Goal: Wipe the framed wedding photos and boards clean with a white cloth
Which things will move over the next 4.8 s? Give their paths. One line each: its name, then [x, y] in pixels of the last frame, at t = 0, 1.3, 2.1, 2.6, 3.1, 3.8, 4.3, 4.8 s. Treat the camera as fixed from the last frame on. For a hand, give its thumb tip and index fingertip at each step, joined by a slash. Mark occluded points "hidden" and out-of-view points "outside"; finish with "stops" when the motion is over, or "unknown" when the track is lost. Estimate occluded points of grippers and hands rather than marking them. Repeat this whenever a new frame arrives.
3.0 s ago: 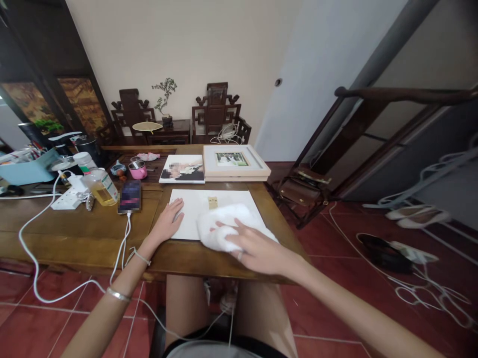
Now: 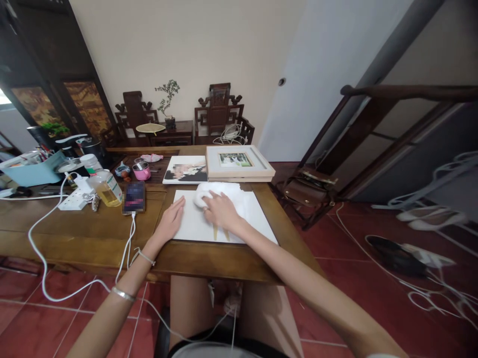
white cloth: [220, 200] [213, 191] [254, 220] [257, 227] [260, 235] [259, 214] [258, 214] [234, 210]
right hand: [205, 209]/[201, 204] [207, 192]/[203, 194] [260, 231]/[254, 231] unknown

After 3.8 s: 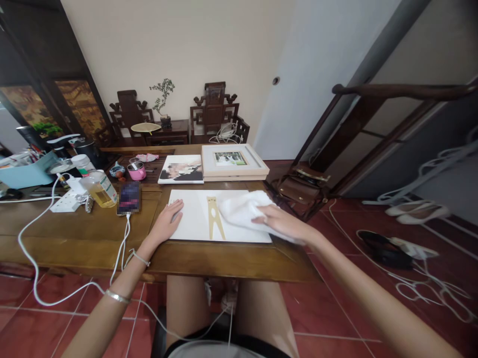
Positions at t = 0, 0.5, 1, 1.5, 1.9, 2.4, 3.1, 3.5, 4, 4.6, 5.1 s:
white cloth: [252, 212] [252, 212] [228, 209] [228, 205] [224, 201] [222, 211] [213, 229] [211, 194] [213, 227] [201, 207] [213, 203]
left hand: [183, 213]/[187, 204] [183, 213]/[186, 204] [183, 213]/[186, 204] [182, 213]/[186, 204] [183, 213]/[186, 204] [183, 213]/[186, 204] [183, 214]/[187, 204] [183, 213]/[187, 204] [182, 213]/[186, 203] [175, 204]/[178, 194] [183, 213]/[184, 202]
right hand: [254, 220]/[249, 222] [255, 215]/[250, 217] [225, 222]/[222, 226] [226, 212]/[222, 215] [213, 215]/[207, 213] [220, 220]/[217, 221] [216, 250]/[210, 253] [198, 203]/[195, 201] [213, 251]/[207, 250] [186, 223]/[182, 219] [210, 212]/[210, 215]

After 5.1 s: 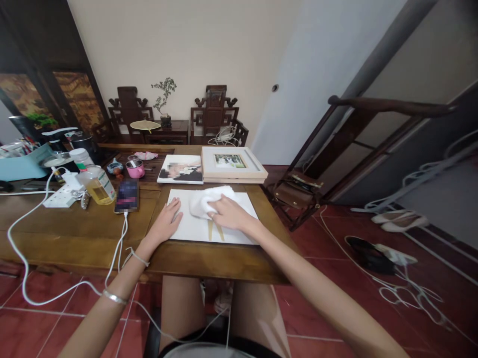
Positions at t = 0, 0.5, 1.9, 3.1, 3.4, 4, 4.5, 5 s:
white cloth: [214, 204] [197, 191] [247, 206] [259, 240] [245, 204] [253, 239] [233, 198] [238, 233]
right hand: [211, 212]/[210, 215] [187, 192]/[186, 193] [244, 213]/[243, 218] [265, 264]/[259, 265] [239, 205]/[235, 210] [258, 260]/[257, 268] [223, 197]/[220, 201] [242, 255]/[239, 261]

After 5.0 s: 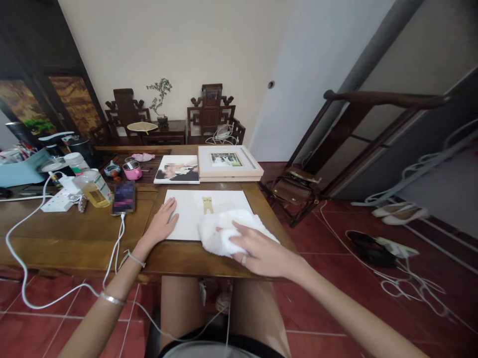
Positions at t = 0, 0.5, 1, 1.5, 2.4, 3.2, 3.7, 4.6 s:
white cloth: [232, 232] [218, 203] [216, 216] [213, 220] [207, 227] [193, 220] [204, 199] [244, 203]
right hand: [235, 253]/[233, 259] [202, 214]/[198, 210] [211, 228]/[207, 228] [194, 242]/[191, 234] [193, 253]/[189, 249] [187, 246]/[181, 246] [197, 201]/[194, 206] [241, 206]/[242, 212]

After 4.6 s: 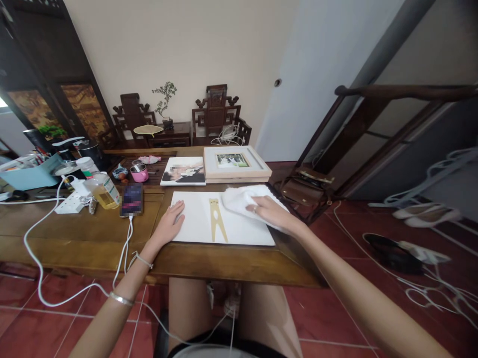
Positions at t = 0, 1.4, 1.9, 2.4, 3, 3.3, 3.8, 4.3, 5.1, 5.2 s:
white cloth: [252, 204] [258, 226] [247, 203] [261, 226] [244, 216] [254, 235] [229, 200] [232, 227] [234, 237] [231, 227]
right hand: [249, 207]/[250, 213] [260, 234]/[260, 240] [244, 207]/[244, 211] [267, 236]/[265, 239] [241, 221]/[242, 227] [256, 241]/[257, 247] [219, 206]/[218, 212] [233, 242]/[231, 246] [235, 266]/[229, 269] [233, 252]/[229, 254]

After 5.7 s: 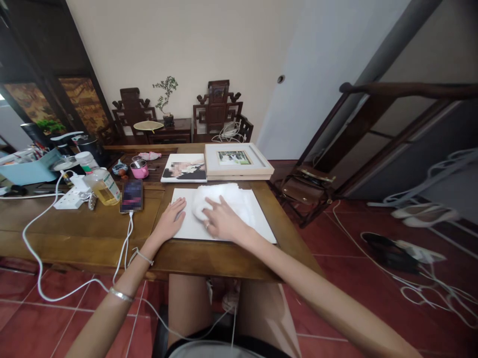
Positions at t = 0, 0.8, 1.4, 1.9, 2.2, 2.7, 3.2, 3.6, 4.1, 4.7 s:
white cloth: [221, 205] [215, 199] [221, 202] [203, 227] [217, 206] [195, 188] [254, 201] [259, 222] [243, 193] [252, 211]
left hand: [185, 213]/[190, 202] [183, 210]/[186, 200] [183, 207]/[185, 200] [176, 200]/[182, 194] [185, 208]/[186, 199] [186, 211]/[187, 200] stops
right hand: [206, 221]/[203, 219] [199, 208]/[196, 207] [216, 213]/[214, 215] [196, 252]/[194, 253] [212, 211]/[212, 215] [182, 187]/[183, 186] [251, 203]/[250, 210] [266, 228]/[263, 232] [244, 195]/[243, 199] [253, 214]/[252, 219]

